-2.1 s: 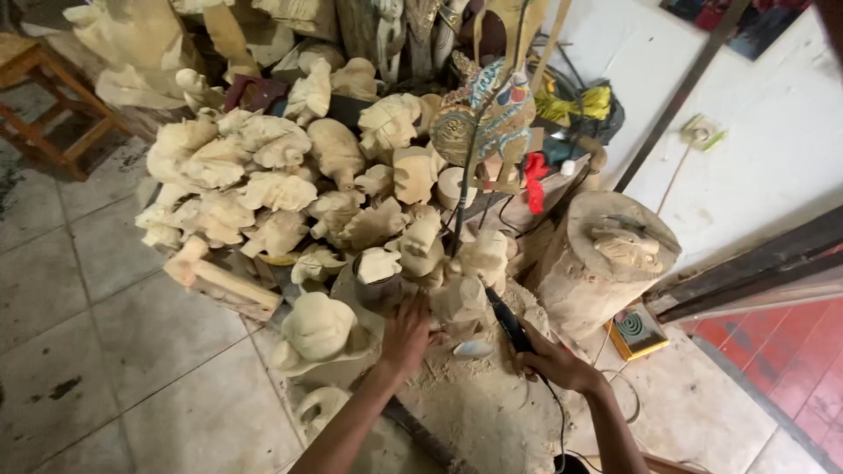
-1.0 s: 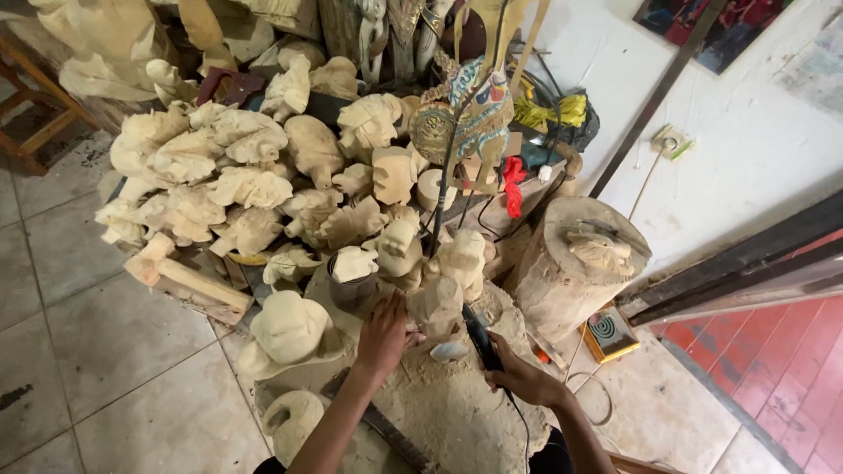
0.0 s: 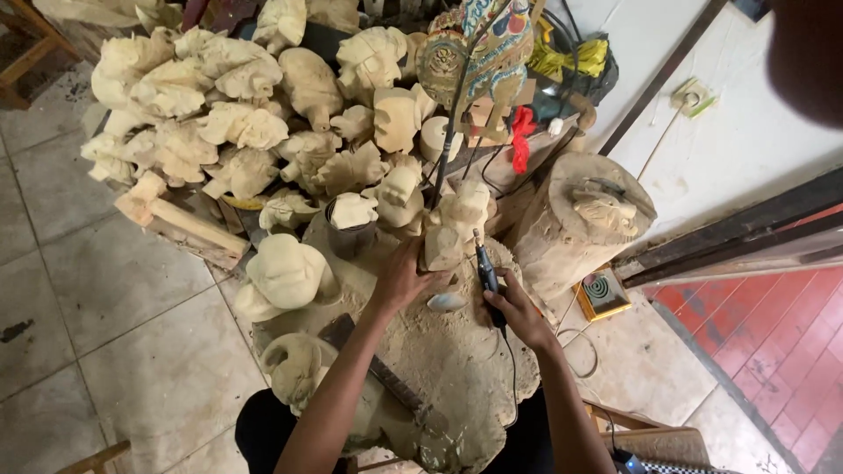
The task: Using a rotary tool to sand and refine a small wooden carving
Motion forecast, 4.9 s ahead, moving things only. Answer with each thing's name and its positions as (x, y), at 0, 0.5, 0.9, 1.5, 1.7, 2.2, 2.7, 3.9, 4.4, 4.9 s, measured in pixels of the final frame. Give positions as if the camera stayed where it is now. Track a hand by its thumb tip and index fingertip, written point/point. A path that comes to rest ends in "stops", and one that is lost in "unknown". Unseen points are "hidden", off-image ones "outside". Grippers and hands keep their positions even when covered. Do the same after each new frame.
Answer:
black rotary tool: (489, 280) (485, 272) (484, 254) (481, 253) (481, 257) (484, 262) (482, 262) (476, 248) stops
right hand: (488, 294)/(485, 276) (480, 282)/(475, 262) (478, 268)/(473, 241) (476, 263)/(465, 236) (475, 263)/(462, 238) (480, 270)/(466, 246) (478, 275)/(467, 251) (466, 252)/(457, 238) stops

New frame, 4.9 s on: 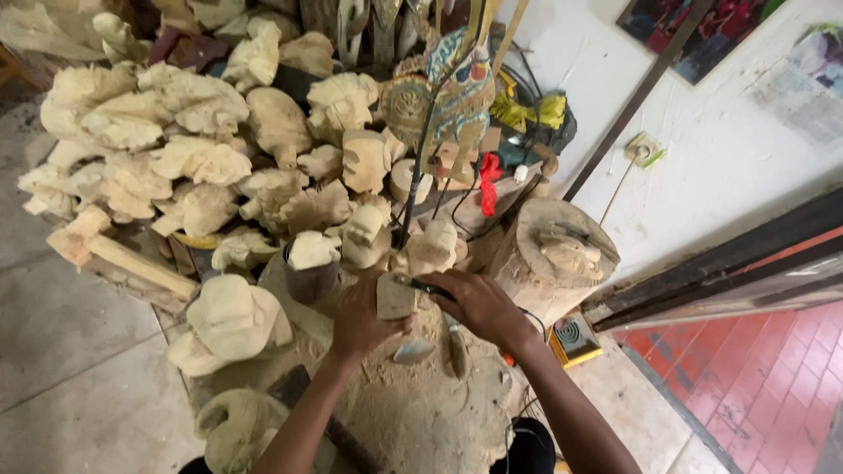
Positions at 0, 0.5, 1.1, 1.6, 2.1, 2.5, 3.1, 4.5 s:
right hand: (430, 294)/(417, 280) (438, 295)/(421, 278) (440, 307)/(430, 290) (441, 310)/(426, 291) (440, 305)/(428, 286) (439, 301)/(426, 285) (432, 298)/(422, 281) (438, 306)/(426, 286)

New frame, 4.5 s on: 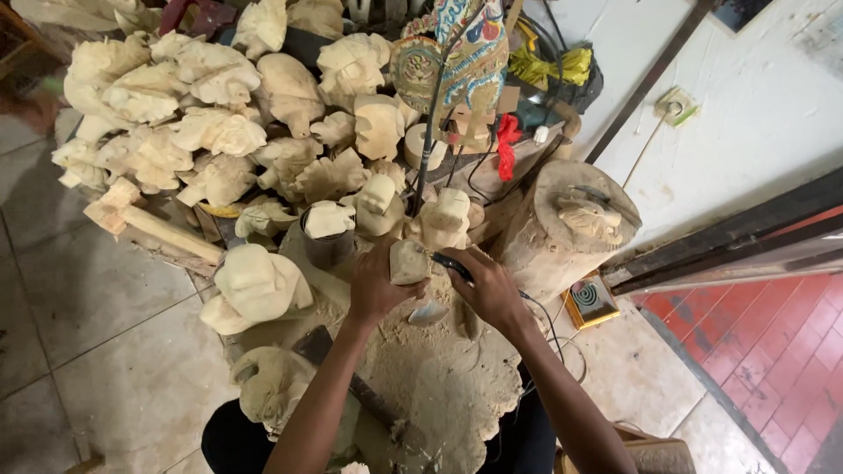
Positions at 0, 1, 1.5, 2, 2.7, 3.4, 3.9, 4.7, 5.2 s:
left hand: (433, 285)/(402, 238) (435, 282)/(402, 233) (438, 280)/(402, 234) (431, 275)/(401, 230) (427, 284)/(404, 234) (420, 283)/(388, 236) (418, 278)/(390, 237) stops

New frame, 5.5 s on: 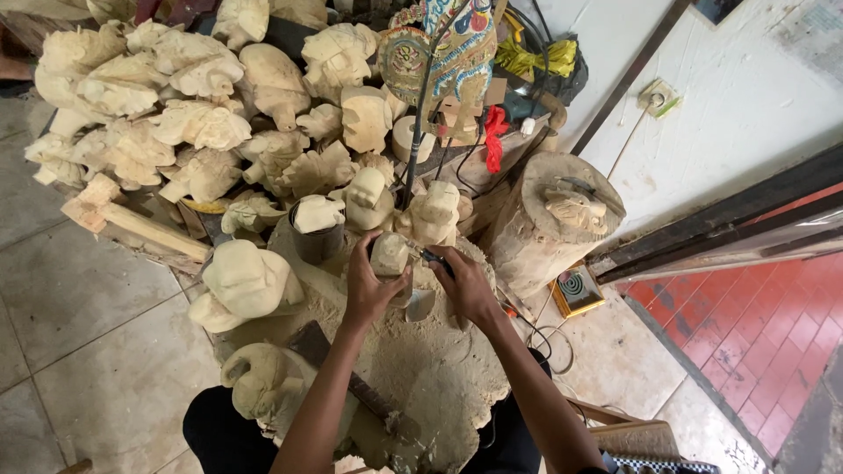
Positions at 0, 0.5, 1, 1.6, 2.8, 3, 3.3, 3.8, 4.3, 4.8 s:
black rotary tool: (439, 262) (439, 266) (436, 254) (430, 247) (424, 251) (426, 255) (429, 258) (438, 260) stops
right hand: (431, 266)/(426, 252) (428, 272)/(420, 258) (424, 260)/(420, 252) (424, 255)/(420, 247) (413, 256)/(411, 248) (413, 259)/(411, 252) (419, 263)/(416, 260) (433, 270)/(423, 253) (424, 277)/(418, 262) (428, 268)/(424, 255)

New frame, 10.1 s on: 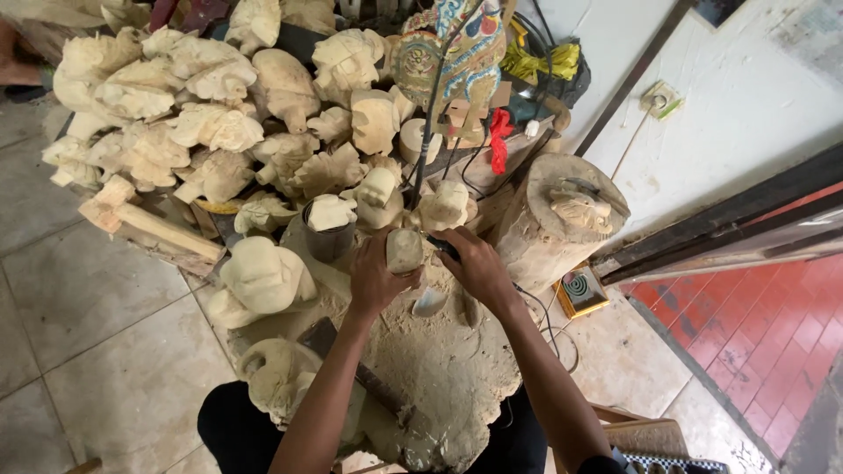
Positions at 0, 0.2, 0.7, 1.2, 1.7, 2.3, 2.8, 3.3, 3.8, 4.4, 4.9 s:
right hand: (437, 253)/(430, 233) (434, 251)/(423, 230) (431, 251)/(424, 231) (444, 250)/(433, 234) (442, 253)/(430, 238) (440, 261)/(433, 246) (434, 263)/(429, 249) (435, 264)/(431, 254) (438, 257)/(434, 245) stops

